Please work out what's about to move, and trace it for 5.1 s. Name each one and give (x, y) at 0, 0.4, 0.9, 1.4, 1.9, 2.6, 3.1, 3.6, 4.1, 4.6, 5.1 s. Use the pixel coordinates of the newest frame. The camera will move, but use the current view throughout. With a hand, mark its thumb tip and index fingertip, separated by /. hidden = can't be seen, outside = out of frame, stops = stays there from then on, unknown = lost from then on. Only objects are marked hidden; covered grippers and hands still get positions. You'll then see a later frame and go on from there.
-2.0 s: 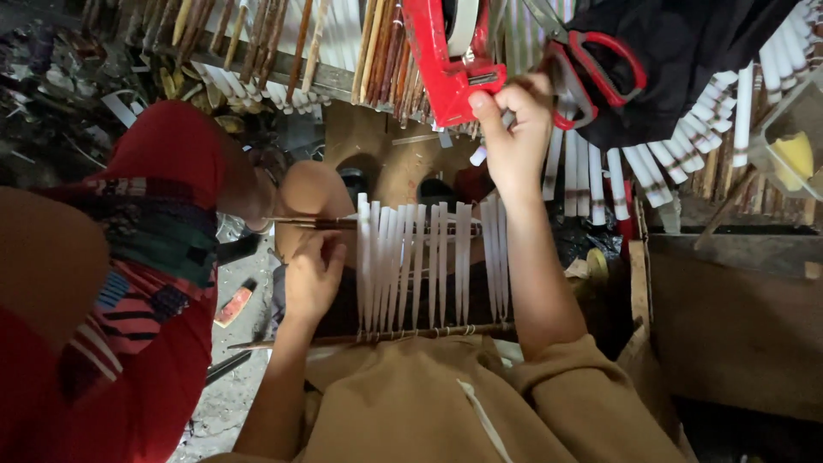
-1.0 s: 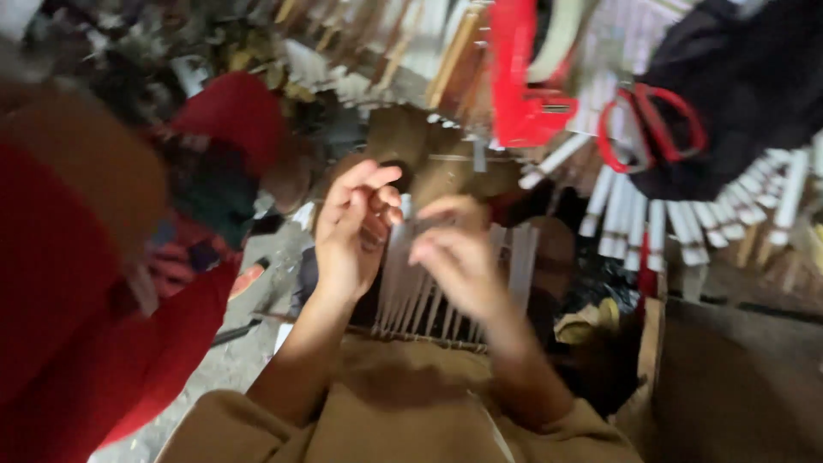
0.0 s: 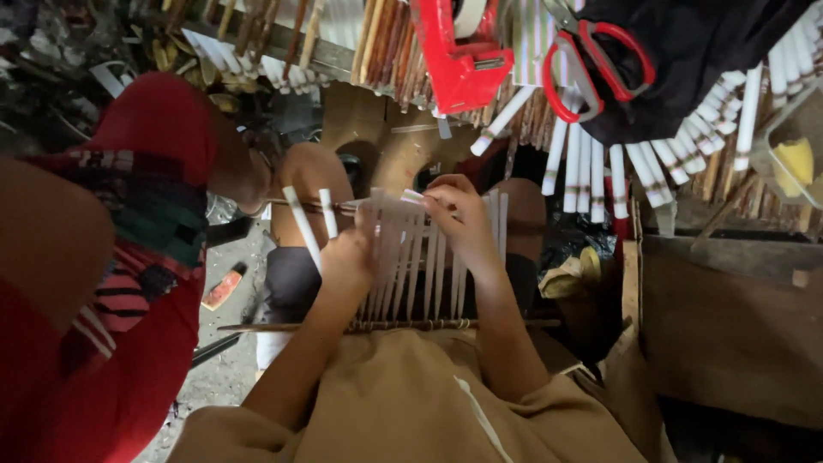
white paper cone: hidden (370, 206) (370, 215) (364, 232) (331, 214) (338, 222) (337, 208) (337, 208) (337, 208) hidden hidden
white paper cone: hidden hidden hidden hidden hidden hidden hidden hidden (381, 205) (372, 221) (367, 233)
small striped paper strip: (414, 197) (378, 206) (372, 208) (365, 225) hidden hidden hidden hidden hidden hidden hidden
small striped paper strip: hidden hidden hidden hidden hidden hidden (440, 178) (418, 190) (394, 202) (374, 217) (368, 226)
left hand: (370, 239)/(362, 207) (370, 231)/(362, 209) (382, 229)/(370, 203) (375, 246)/(377, 229) (337, 215)/(333, 203) (323, 210)/(346, 199) (377, 240)/(378, 233) (366, 227)/(367, 199) (389, 225)/(381, 199) (395, 234)/(382, 209) (371, 239)/(376, 225)
right hand: (420, 199)/(420, 205) (377, 206)/(390, 203) (369, 220)/(380, 206) (376, 227)/(382, 230) (346, 221)/(363, 159) (355, 234)/(344, 187) (446, 188)/(441, 182) (424, 194)/(426, 190) (402, 204)/(408, 198) (374, 221)/(380, 211) (372, 243)/(377, 213)

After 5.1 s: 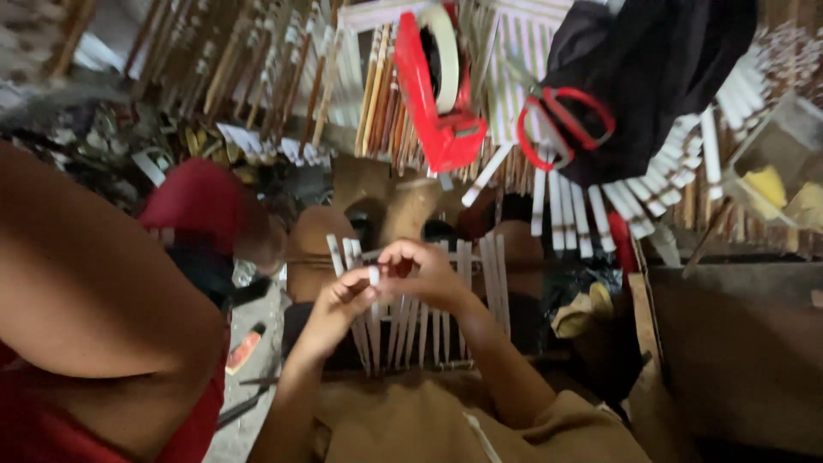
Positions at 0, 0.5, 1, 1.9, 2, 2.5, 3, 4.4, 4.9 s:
white paper cone: (374, 283) (347, 273) (347, 270) (348, 269) (349, 271) (362, 279) (347, 266) hidden hidden
small striped paper strip: hidden hidden hidden hidden hidden hidden (409, 257) (368, 279) (367, 281)
left hand: (378, 288)/(382, 275) (339, 277)/(338, 265) (353, 277)/(349, 272) (351, 275)/(350, 266) (330, 270)/(340, 255) (355, 274)/(377, 265) (374, 292)/(390, 276) (385, 295)/(375, 276) (377, 294)/(378, 280)
right hand: (378, 291)/(381, 264) (488, 129)/(482, 114) (455, 134)/(477, 167) (444, 177)/(499, 124) (387, 263)/(378, 260) (361, 298)/(378, 310) (419, 260)/(423, 273) (375, 278)/(385, 278) (376, 288)/(385, 285)

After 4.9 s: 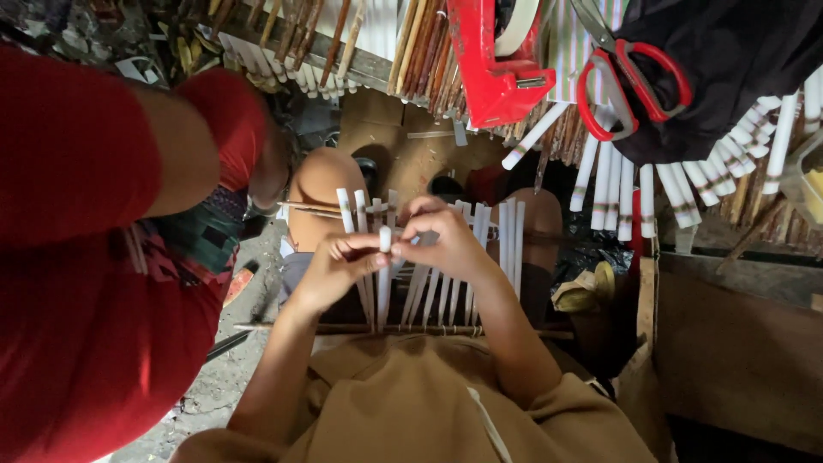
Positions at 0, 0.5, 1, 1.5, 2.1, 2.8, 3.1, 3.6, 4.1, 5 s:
white paper cone: (385, 252) (362, 238) (369, 225) (369, 209) hidden hidden hidden hidden hidden hidden
white paper cone: hidden hidden hidden hidden hidden (442, 214) (445, 220) (407, 246) (424, 229) (397, 223)
small striped paper strip: hidden hidden hidden hidden (395, 270) (461, 217) (447, 214) (409, 239) hidden hidden
left hand: (397, 257)/(399, 242) (332, 216)/(342, 178) (331, 217)/(372, 215) (366, 199)/(404, 214) (405, 219)/(418, 215) (435, 246)/(438, 208) (435, 241)/(440, 219) (426, 261)/(421, 241) (423, 240)/(428, 217) (406, 227)/(407, 221)
right hand: (394, 250)/(405, 248) (360, 252)/(359, 189) (371, 252)/(373, 194) (421, 271)/(421, 278) (400, 273)/(400, 272) (470, 222)/(470, 209) (449, 216)/(448, 203) (419, 238)/(421, 232) (391, 246)/(414, 181) (558, 89)/(565, 89)

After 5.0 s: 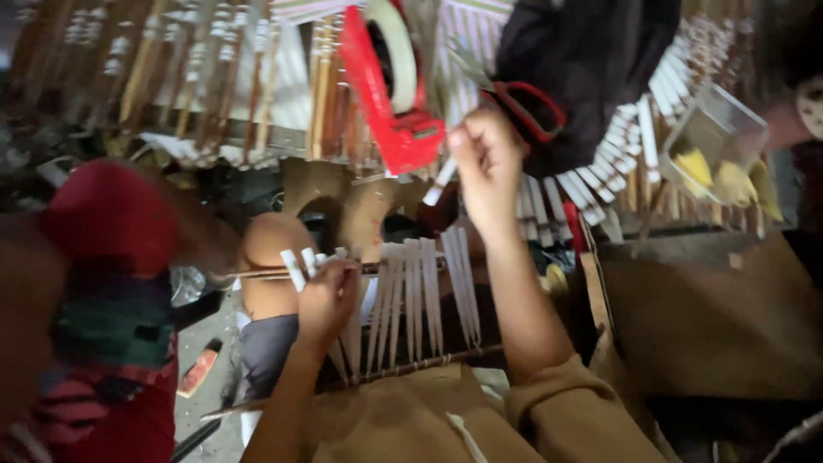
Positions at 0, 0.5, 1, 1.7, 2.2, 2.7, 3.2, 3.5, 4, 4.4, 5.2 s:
white paper cone: hidden hidden hidden hidden hidden (386, 253) (388, 267) (366, 288) (367, 284) (341, 276) (370, 256)
small striped paper strip: hidden hidden hidden hidden (437, 243) (407, 249) (389, 263) (368, 280) hidden hidden hidden
right hand: (445, 132)/(451, 130) (429, 142)/(462, 91) (451, 238)/(511, 181) (371, 291)/(389, 300) (441, 249)/(438, 257) (417, 252)/(419, 252) (387, 262)/(390, 260) (380, 271)/(388, 272) (350, 280)/(375, 206) (339, 291)/(342, 232) (446, 252)/(445, 246)

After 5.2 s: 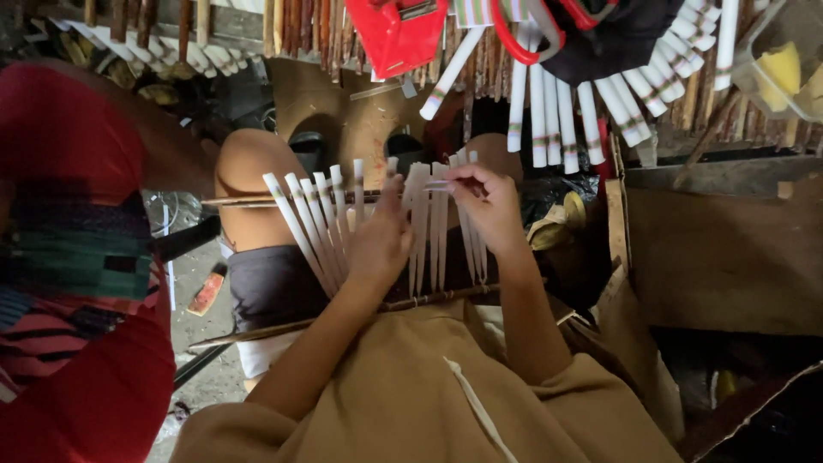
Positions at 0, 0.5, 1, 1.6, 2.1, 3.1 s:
white paper cone: (391, 180) (407, 198) (361, 222) (333, 197) (336, 193) hidden
small striped paper strip: (437, 185) (409, 193) (363, 213) hidden hidden hidden
left hand: (402, 227)/(399, 172) (408, 217)/(408, 194) (391, 234)/(378, 212) (342, 205)/(349, 190) (341, 211)/(344, 206) (291, 183)/(296, 156)
right hand: (448, 184)/(447, 177) (407, 194)/(407, 184) (375, 210)/(376, 200) (357, 162)/(384, 101) outside/(442, 44) (383, 172)/(373, 147)

